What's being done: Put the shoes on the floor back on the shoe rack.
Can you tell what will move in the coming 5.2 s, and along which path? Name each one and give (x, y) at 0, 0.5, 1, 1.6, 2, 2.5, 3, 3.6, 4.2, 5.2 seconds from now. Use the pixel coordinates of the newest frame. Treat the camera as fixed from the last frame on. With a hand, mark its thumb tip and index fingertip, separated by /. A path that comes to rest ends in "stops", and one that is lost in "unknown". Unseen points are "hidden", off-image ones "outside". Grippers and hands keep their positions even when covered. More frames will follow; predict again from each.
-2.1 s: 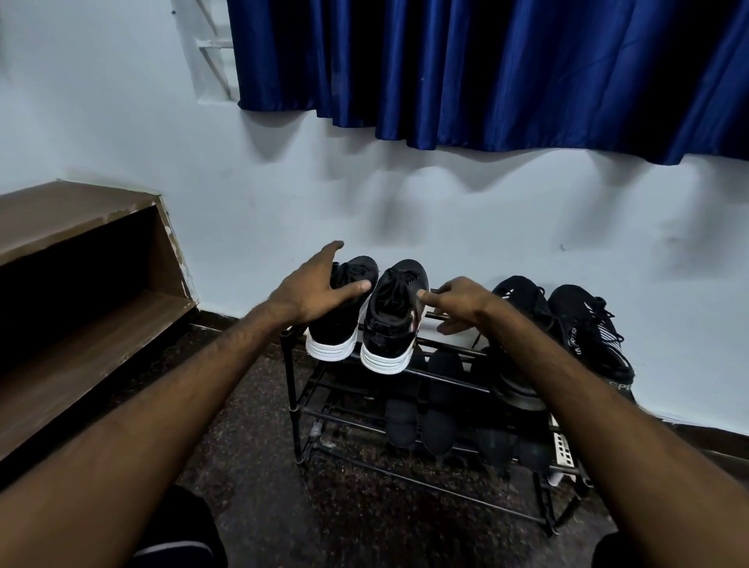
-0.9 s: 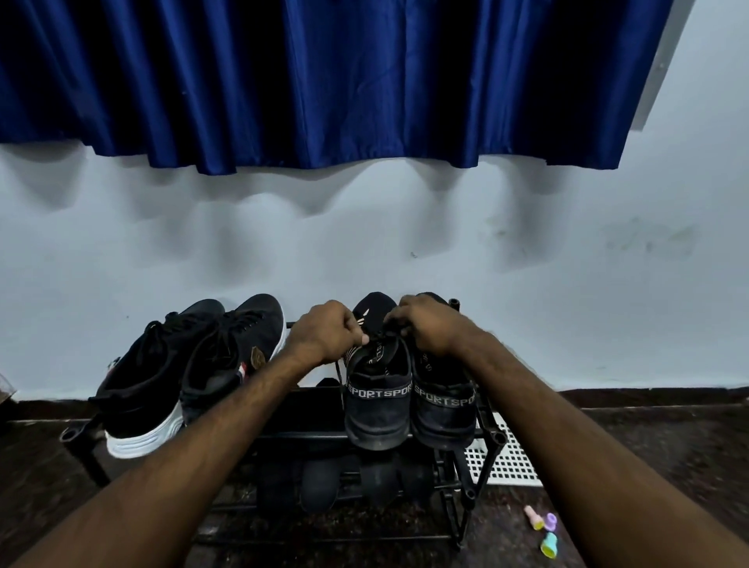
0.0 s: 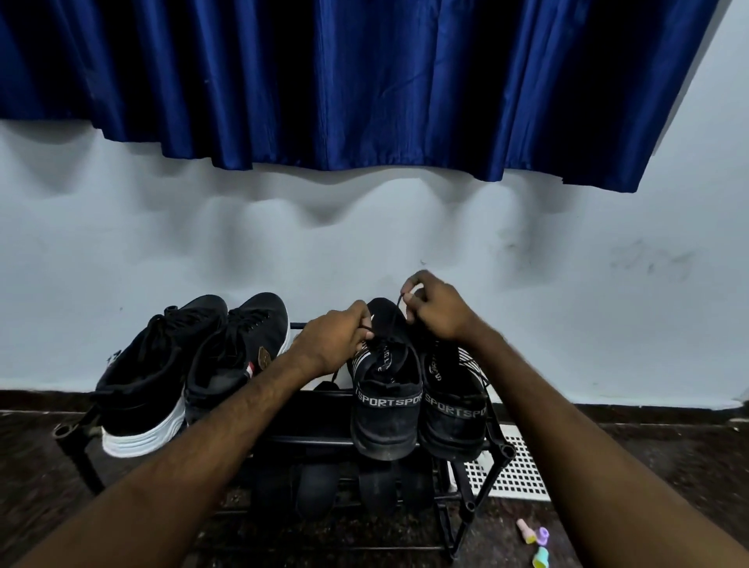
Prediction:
black SPORT sneaker (left foot): (385, 381) (384, 384) (387, 382) (382, 382) (385, 386) (385, 385) (385, 383) (379, 382) (367, 381) (366, 381)
left hand: (365, 328)/(365, 324) (387, 312)/(385, 335) (399, 348)/(391, 340) (371, 331)/(371, 333) (372, 335)/(373, 339) (381, 335)/(372, 335) (382, 351)/(375, 335) (364, 372)/(365, 382) (360, 332)/(357, 323) (437, 361)/(438, 348)
right hand: (407, 295)/(405, 295) (387, 308)/(382, 359) (413, 333)/(412, 350) (399, 336)/(390, 349) (383, 375)/(375, 373) (419, 375)/(418, 370) (417, 341)/(409, 343) (410, 367)/(413, 369) (419, 337)/(426, 347) (458, 354)/(447, 348)

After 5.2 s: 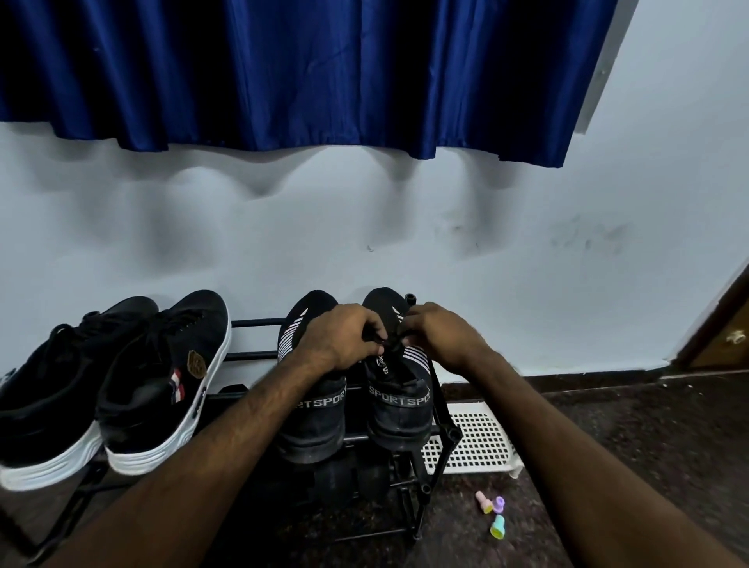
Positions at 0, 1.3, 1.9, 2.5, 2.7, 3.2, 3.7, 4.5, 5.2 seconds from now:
black SPORT sneaker (right foot): (397, 370) (385, 373) (395, 374) (397, 376) (396, 376) (397, 374) (395, 370) (379, 371) (384, 370)
left hand: (383, 349)/(384, 336) (381, 326)/(370, 326) (382, 332)/(382, 330) (383, 337)/(387, 333) (383, 338)/(384, 334) (383, 337)/(383, 333) (313, 338)/(292, 314) (285, 372)/(295, 382) (285, 365)/(290, 378)
right hand: (406, 340)/(395, 335) (409, 339)/(408, 340) (427, 366)/(406, 367) (404, 337)/(399, 329) (422, 360)/(395, 361) (389, 367)/(413, 318) (419, 379)/(415, 352) (410, 368)/(397, 363) (415, 364)/(403, 361)

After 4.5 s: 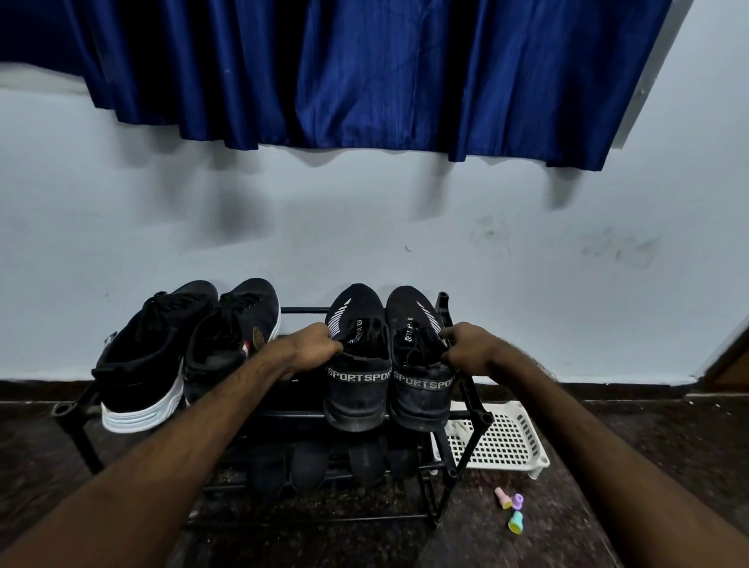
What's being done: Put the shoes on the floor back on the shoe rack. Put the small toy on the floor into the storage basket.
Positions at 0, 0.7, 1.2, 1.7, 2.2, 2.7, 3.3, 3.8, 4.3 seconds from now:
white plastic storage basket: (494, 438) (494, 438) (494, 438) (494, 438) (494, 438) (494, 438) (494, 438) (487, 435) (515, 474)
small pink, purple and teal toys: (513, 507) (513, 507) (513, 507) (513, 507) (513, 507) (513, 507) (513, 507) (507, 507) (552, 551)
left hand: (334, 353)/(342, 363) (333, 348)/(339, 359) (330, 349)/(339, 360) (420, 290)/(416, 265) (596, 364)/(589, 336) (622, 377)/(621, 367) (508, 485)/(499, 458) (483, 482)/(489, 456) (510, 532)/(521, 501)
right hand: (446, 358)/(433, 353) (451, 354)/(439, 352) (450, 354)/(439, 352) (456, 329)/(466, 309) (593, 362)/(595, 327) (672, 393)/(669, 365) (533, 489)/(534, 481) (492, 525)/(494, 507) (542, 549)/(546, 536)

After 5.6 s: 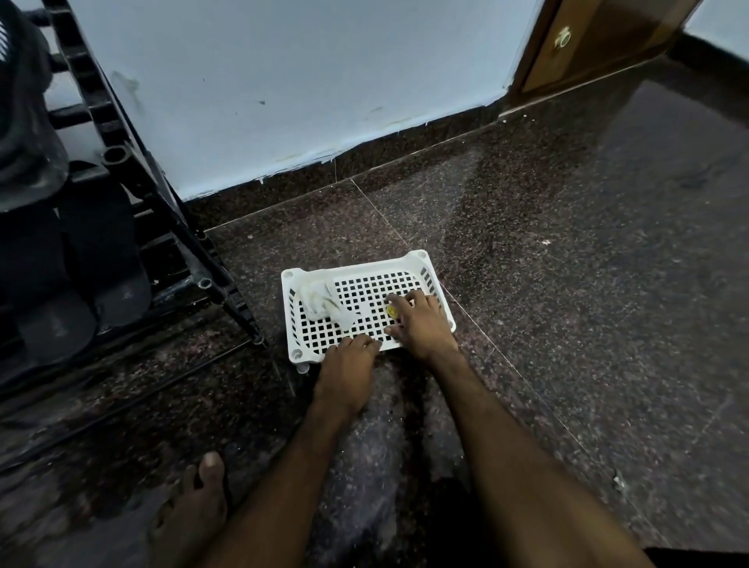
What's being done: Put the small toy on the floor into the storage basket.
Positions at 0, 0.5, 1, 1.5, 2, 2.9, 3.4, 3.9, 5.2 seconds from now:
small pink, purple and teal toys: (398, 310) (409, 333) stops
crumpled white tissue: (331, 307) (334, 312) (349, 325) (337, 339) (330, 341) (340, 359) (336, 360) (337, 363) (343, 351)
left hand: (367, 360)/(381, 332) (320, 340)/(331, 331) (326, 313)/(343, 319) (307, 331)/(310, 334) (312, 311)/(327, 324) (334, 331)/(341, 329) (318, 337)/(332, 334) (307, 325)/(320, 337) (334, 332)/(333, 331)
right hand: (388, 327)/(390, 296) (332, 316)/(346, 308) (352, 322)/(348, 321) (354, 340)/(350, 334) (326, 349)/(333, 330) (334, 328)/(337, 339) (346, 328)/(338, 332) (336, 328)/(336, 347) (355, 327)/(358, 319)

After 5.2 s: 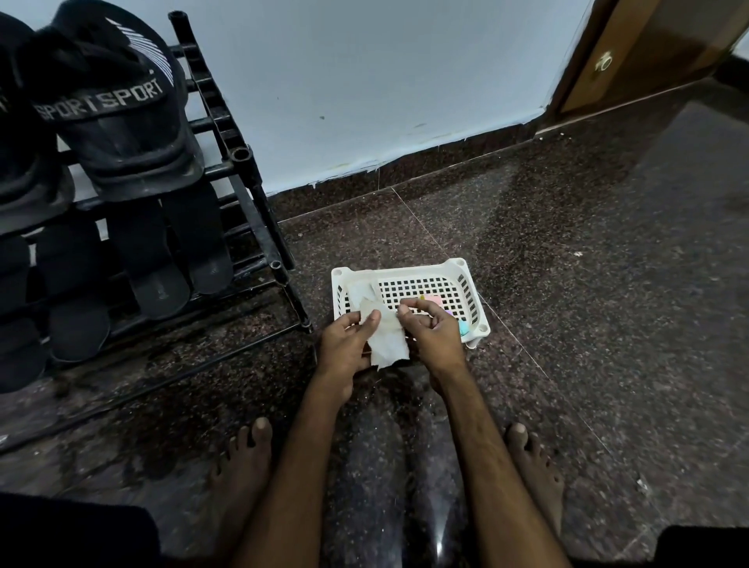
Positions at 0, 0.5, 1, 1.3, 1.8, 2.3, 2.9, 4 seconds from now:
left hand: (378, 315)/(377, 315) (373, 324)/(369, 317) (378, 328)/(379, 313) (376, 323)/(369, 304) (358, 310)/(341, 298) (372, 321)/(384, 323) (384, 318)/(370, 320) (366, 295)/(366, 301)
right hand: (397, 313)/(399, 306) (394, 326)/(399, 303) (394, 332)/(407, 313) (377, 323)/(383, 322) (391, 325)/(389, 326) (395, 318)/(391, 314) (382, 306)/(383, 309) (397, 304)/(389, 305)

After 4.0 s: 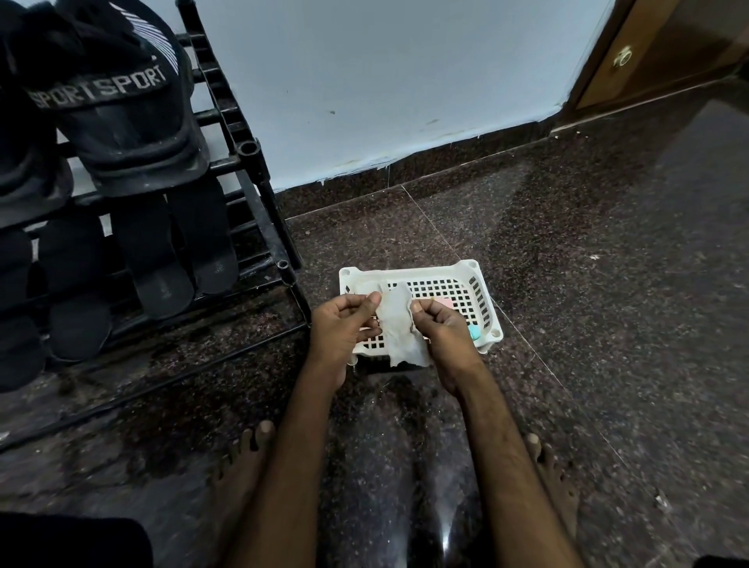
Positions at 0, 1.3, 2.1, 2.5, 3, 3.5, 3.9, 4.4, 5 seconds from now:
crumpled white tissue: (400, 326) (402, 325) (399, 333) (402, 334) (399, 302) (392, 313) (391, 319) (398, 318) (397, 321)
left hand: (376, 297)/(376, 303) (408, 314)/(398, 313) (404, 334)/(395, 322) (381, 331)/(386, 327) (383, 308)/(386, 303) (377, 284)/(390, 310) (390, 304)/(391, 317) (381, 312)/(384, 320) (392, 307)/(402, 329)
right hand: (408, 307)/(399, 308) (408, 307)/(414, 306) (427, 329)/(429, 326) (416, 336)/(419, 330) (421, 300)/(413, 307) (396, 310)/(393, 310) (392, 314)/(391, 311) (417, 306)/(412, 312) (415, 290)/(413, 301)

